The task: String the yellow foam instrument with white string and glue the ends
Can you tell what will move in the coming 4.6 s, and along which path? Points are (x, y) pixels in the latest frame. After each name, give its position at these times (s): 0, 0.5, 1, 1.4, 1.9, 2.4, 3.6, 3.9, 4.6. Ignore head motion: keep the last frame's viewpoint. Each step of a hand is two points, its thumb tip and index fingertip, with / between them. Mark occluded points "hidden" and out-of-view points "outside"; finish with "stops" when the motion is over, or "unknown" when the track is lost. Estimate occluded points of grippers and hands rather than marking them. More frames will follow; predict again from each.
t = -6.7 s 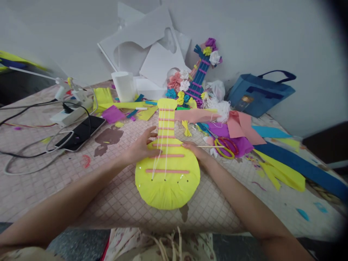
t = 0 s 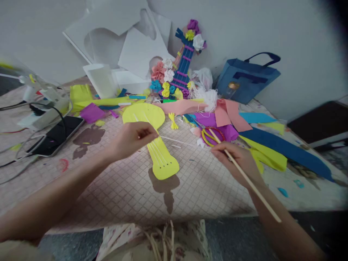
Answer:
yellow foam instrument: (148, 120) (148, 120) (148, 120) (148, 120) (148, 120) (148, 120) (149, 129) stops
wooden skewer: (245, 175) (253, 167) (208, 165) (205, 165) (204, 166) (210, 150) (204, 153) stops
white string: (177, 141) (180, 146) (169, 147) (170, 148) (167, 151) (143, 143) stops
left hand: (157, 137)/(156, 140) (138, 137)/(137, 141) (177, 150)/(174, 148) (168, 153)/(169, 147) (166, 151)/(169, 155) (165, 160)/(166, 164) (166, 161)/(167, 165) (167, 160)/(169, 163) (167, 160)/(169, 162)
right hand: (214, 153)/(212, 154) (222, 146)/(221, 148) (176, 148)/(180, 151) (176, 151)/(179, 154) (174, 154)/(177, 157) (187, 152)/(183, 157) (180, 157)/(180, 163) (181, 157)/(181, 163) (178, 158)/(179, 163)

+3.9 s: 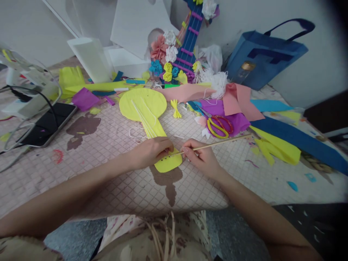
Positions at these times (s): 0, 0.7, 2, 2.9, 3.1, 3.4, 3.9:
yellow foam instrument: (148, 116) (148, 117) (147, 116) (148, 115) (147, 110) (146, 105) (146, 97)
wooden skewer: (211, 145) (211, 145) (199, 140) (186, 125) (189, 113) (185, 105) (186, 71)
white string: (142, 136) (141, 135) (141, 135) (142, 135) (144, 133) (155, 124) (152, 108)
left hand: (169, 151)/(170, 154) (169, 152)/(171, 153) (171, 150)/(170, 152) (164, 171)/(165, 164) (162, 165)/(167, 164) (159, 155)/(166, 154) (161, 141)/(166, 136)
right hand: (185, 149)/(184, 155) (182, 150)/(182, 156) (173, 152)/(176, 156) (169, 144)/(175, 149) (171, 133)/(176, 140) (166, 129)/(172, 137) (164, 101)/(172, 118)

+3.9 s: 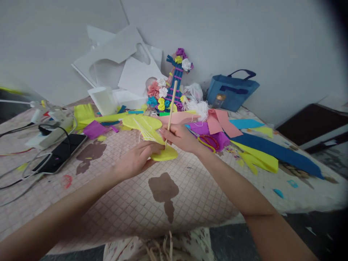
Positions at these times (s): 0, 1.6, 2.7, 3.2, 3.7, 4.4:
yellow foam instrument: (147, 129) (137, 127) (135, 133) (140, 154) (144, 168) (156, 173)
wooden skewer: (171, 112) hidden (177, 132) (186, 137) (191, 165) (157, 214)
white string: (151, 135) hidden (144, 142) (136, 79) (162, 143) (156, 172)
left hand: (158, 159)/(162, 155) (134, 144)/(135, 143) (128, 169)/(135, 167) unknown

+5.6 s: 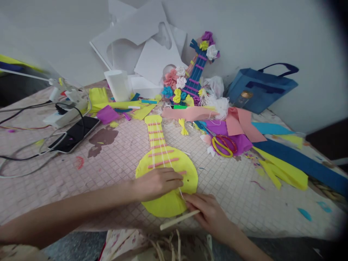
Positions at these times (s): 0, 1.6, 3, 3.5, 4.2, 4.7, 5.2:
wooden skewer: (182, 218) (254, 172) (234, 184) (232, 183) (234, 184) (231, 184) (231, 185)
white string: (179, 190) (198, 179) (167, 165) (168, 169) (167, 163) (171, 172) (171, 173)
left hand: (177, 188)/(183, 188) (179, 183)/(177, 185) (177, 204)/(179, 206) (181, 211)/(184, 211) (181, 201)/(181, 203) (185, 221)/(185, 223) (183, 222)/(184, 226)
right hand: (190, 206)/(181, 198) (228, 177)/(214, 173) (202, 181)/(195, 183) stops

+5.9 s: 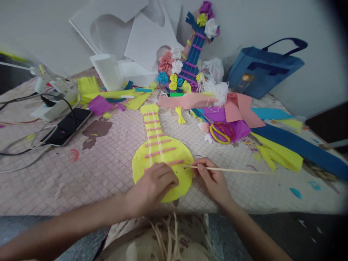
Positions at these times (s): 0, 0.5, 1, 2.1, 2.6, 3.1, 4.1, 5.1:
yellow foam instrument: (160, 156) (161, 153) (160, 153) (160, 157) (158, 154) (157, 151) (156, 145) (153, 95)
wooden skewer: (226, 170) (227, 175) (225, 176) (188, 148) (187, 136) (193, 128) (190, 117) (170, 40)
white string: (162, 152) (161, 144) (161, 144) (163, 160) (163, 160) (163, 160) (163, 160) hidden
left hand: (175, 182)/(176, 188) (179, 168)/(177, 169) (179, 168)/(176, 169) (166, 207)/(173, 198) (160, 208)/(168, 200) (157, 207)/(166, 198) (154, 199)/(164, 194) (121, 91)/(128, 83)
right hand: (199, 165)/(193, 167) (192, 173)/(189, 176) (190, 174)/(188, 177) (174, 166)/(180, 170) (172, 159)/(179, 165) (175, 154)/(179, 160) (172, 150)/(179, 153) (157, 56)/(173, 79)

